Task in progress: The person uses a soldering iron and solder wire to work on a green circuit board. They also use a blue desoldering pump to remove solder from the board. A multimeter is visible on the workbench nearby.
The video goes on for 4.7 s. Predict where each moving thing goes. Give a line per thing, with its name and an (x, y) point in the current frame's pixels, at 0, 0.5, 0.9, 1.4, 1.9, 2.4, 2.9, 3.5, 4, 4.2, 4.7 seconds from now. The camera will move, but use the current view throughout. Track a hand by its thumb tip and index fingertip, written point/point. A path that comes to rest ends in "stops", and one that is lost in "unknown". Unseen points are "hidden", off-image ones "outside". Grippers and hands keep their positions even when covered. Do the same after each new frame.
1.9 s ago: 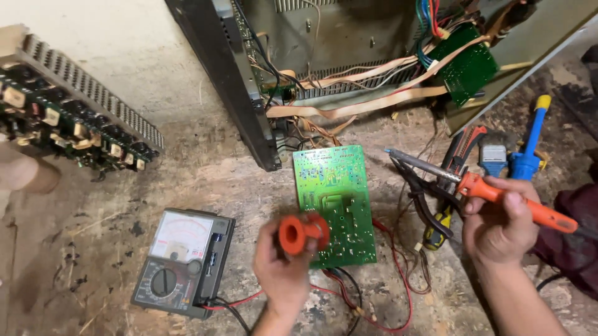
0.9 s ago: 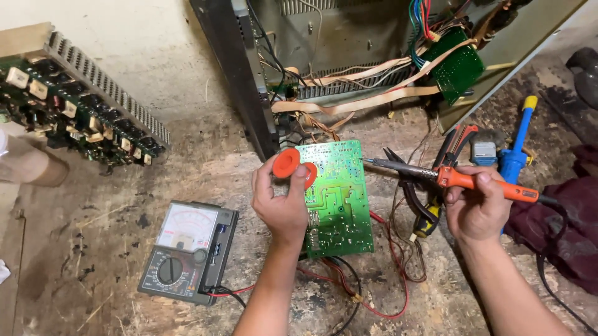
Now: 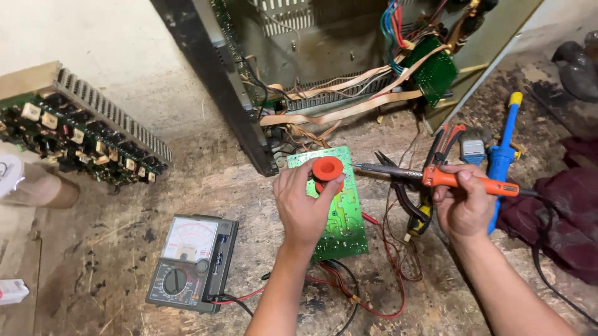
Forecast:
orange soldering iron: (436, 177) (435, 177) (433, 177) (436, 178) (435, 178) (434, 177) (434, 178) (435, 178) (429, 181) (428, 183) (428, 187)
orange solder wire spool: (328, 174) (333, 167) (336, 167) (333, 168) (338, 168) (340, 168) (339, 168) (319, 164) (332, 164) stops
left hand: (342, 178)/(320, 162) (347, 170)/(323, 158) (348, 169)/(326, 158) (346, 170)/(323, 159) (351, 171)/(328, 160) (351, 172)/(329, 161) (351, 171)/(329, 160) (334, 167)/(309, 155) (345, 168)/(320, 156) (348, 167)/(324, 156) (349, 166)/(325, 158)
right hand: (464, 173)/(448, 174) (464, 172)/(446, 166) (462, 173)/(445, 167) (468, 173)/(448, 168) (464, 173)/(445, 168) (463, 172)/(445, 167) (463, 172)/(445, 168) (466, 174)/(446, 168) (457, 179)/(439, 172) (455, 182)/(437, 174) (452, 188)/(436, 177)

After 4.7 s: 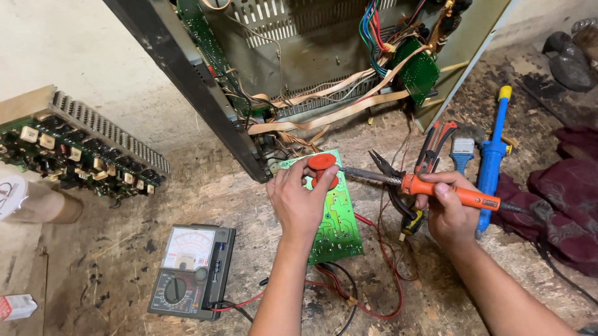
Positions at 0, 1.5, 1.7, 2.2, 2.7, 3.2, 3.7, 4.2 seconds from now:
orange soldering iron: (416, 186) (415, 189) (416, 189) (413, 192) (408, 191) (405, 196) (413, 198) (425, 195)
orange solder wire spool: (322, 168) (326, 166) (326, 166) (269, 179) (256, 178) stops
left hand: (336, 169)/(313, 162) (339, 167)/(316, 161) (338, 167)/(315, 160) (279, 177)/(262, 169) (265, 179)/(249, 171) stops
right hand: (439, 186)/(424, 176) (433, 194)/(421, 182) (432, 193)/(421, 182) (431, 196)/(420, 184) (425, 196)/(419, 185) (422, 206)/(419, 191) (431, 211)/(427, 198) (448, 208)/(443, 194)

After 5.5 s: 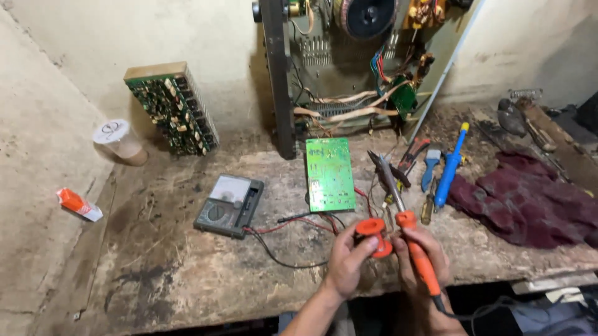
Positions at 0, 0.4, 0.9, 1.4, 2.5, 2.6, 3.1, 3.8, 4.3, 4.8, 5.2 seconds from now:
orange soldering iron: (406, 223) (405, 220) (411, 190) (383, 160) (376, 171) stops
orange solder wire spool: (374, 237) (367, 236) (359, 227) (318, 152) (327, 165) stops
left hand: (377, 238)/(382, 226) (370, 241)/(382, 223) (377, 225)/(366, 214) (332, 147)/(321, 143) (339, 147)/(324, 159) stops
right hand: (397, 241)/(405, 232) (395, 236)/(402, 231) (400, 205)/(408, 200) (385, 174)/(382, 165) (381, 181)/(376, 176) stops

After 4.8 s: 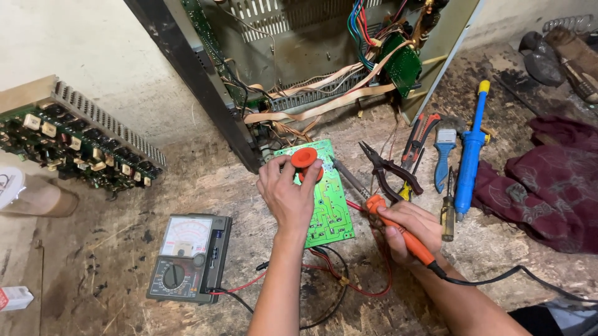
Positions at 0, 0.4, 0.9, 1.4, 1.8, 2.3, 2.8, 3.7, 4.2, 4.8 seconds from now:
orange soldering iron: (379, 207) (379, 208) (379, 208) (380, 209) (384, 211) (376, 213) (376, 213) outside outside outside
orange solder wire spool: (306, 163) (309, 166) (311, 166) (311, 166) (298, 165) (295, 166) (298, 166) (234, 203) stops
left hand: (319, 163)/(302, 178) (322, 165)/(304, 182) (324, 166)/(304, 183) (324, 165)/(306, 182) (310, 163)/(295, 178) (307, 165)/(293, 178) (309, 165)/(295, 178) (245, 202)/(221, 196) unknown
right hand: (389, 223)/(378, 212) (390, 225)/(378, 214) (389, 224)/(377, 213) (389, 227)/(377, 215) (394, 227)/(383, 216) (391, 230)/(380, 218) (391, 228)/(378, 217) outside outside (377, 281)/(370, 268)

